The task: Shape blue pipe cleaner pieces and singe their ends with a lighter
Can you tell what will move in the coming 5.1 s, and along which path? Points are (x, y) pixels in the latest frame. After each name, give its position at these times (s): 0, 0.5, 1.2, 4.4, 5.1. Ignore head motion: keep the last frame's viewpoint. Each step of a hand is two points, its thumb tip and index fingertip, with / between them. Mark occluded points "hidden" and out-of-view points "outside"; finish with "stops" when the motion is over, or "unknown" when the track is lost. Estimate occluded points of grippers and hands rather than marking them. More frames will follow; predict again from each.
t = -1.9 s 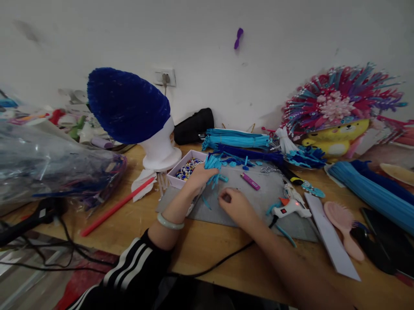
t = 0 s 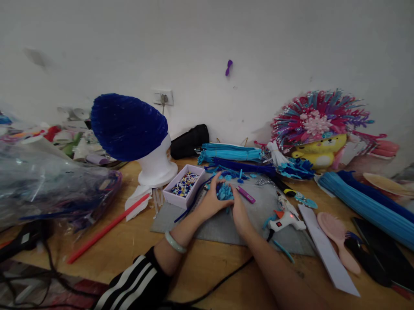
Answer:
bunch of short light blue pipe cleaner pieces: (224, 192) (226, 196) (225, 199) (223, 204) (223, 205)
left hand: (234, 203)/(221, 173) (231, 202)/(231, 186) (232, 209)/(227, 179) (224, 207)/(223, 192) (223, 209)/(223, 194)
right hand: (230, 192)/(224, 183) (231, 192)/(225, 184) (230, 191)/(225, 183) (313, 189)/(312, 186) (302, 165)/(306, 170)

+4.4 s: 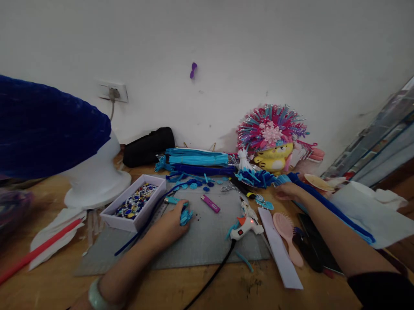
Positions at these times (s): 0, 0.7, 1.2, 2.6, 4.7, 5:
bunch of short light blue pipe cleaner pieces: (185, 216) (186, 213) (187, 213) (187, 213) (181, 200) (181, 200)
left hand: (186, 221)/(187, 202) (185, 222)/(187, 205) (185, 223)/(188, 205) (184, 223)/(189, 205) (225, 203)/(222, 184) (267, 189)/(265, 174)
right hand: (270, 190)/(269, 187) (262, 168)/(265, 172) unknown

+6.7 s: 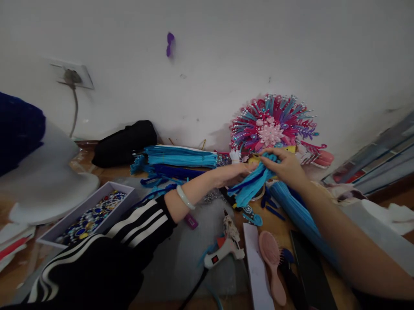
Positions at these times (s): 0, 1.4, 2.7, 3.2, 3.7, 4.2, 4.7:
bundle of folded light and dark blue pipe cleaners: (254, 183) (160, 257) (163, 254) stops
small tuft of light and dark blue pipe cleaner scraps: hidden (270, 191) hidden (245, 178) stops
left hand: (259, 163)/(259, 174) (179, 244)/(171, 241) (175, 241)/(177, 233) stops
right hand: (261, 159)/(257, 156) (266, 196)/(269, 200) unknown

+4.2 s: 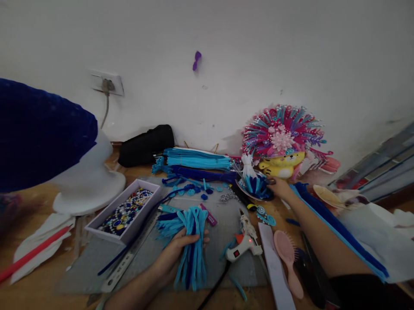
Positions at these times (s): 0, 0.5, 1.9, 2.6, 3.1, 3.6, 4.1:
short dark blue pipe cleaner piece: (293, 222) (293, 222) (293, 222) (293, 222) (292, 222) (274, 182) hidden
left hand: (201, 235)/(202, 228) (201, 236)/(202, 229) (201, 235)/(202, 227) (201, 237)/(202, 229) (202, 238)/(204, 230) (209, 239)/(205, 233) (205, 242)/(200, 238)
right hand: (267, 185)/(265, 180) (265, 197)/(268, 198) (270, 186)/(272, 186) (274, 185)/(277, 185) (292, 222)/(292, 220) (275, 177)/(281, 177) (199, 239)/(205, 246)

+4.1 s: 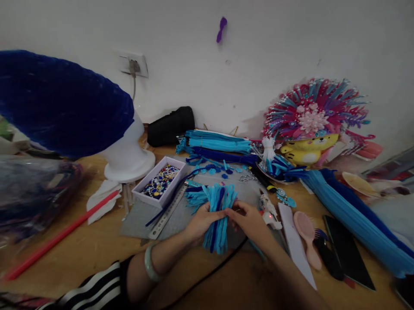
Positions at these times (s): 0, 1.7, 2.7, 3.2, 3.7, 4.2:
bundle of folded light and dark blue pipe cleaners: (217, 217) (213, 222) (219, 225) (221, 224) stops
left hand: (232, 211)/(225, 208) (228, 208)/(222, 216) (229, 214)/(226, 219) (227, 209)/(223, 215) (226, 210)/(221, 221) (227, 213)/(220, 225)
right hand: (226, 208)/(231, 215) (226, 204)/(228, 214) (220, 206)/(227, 217) (222, 204)/(224, 209) stops

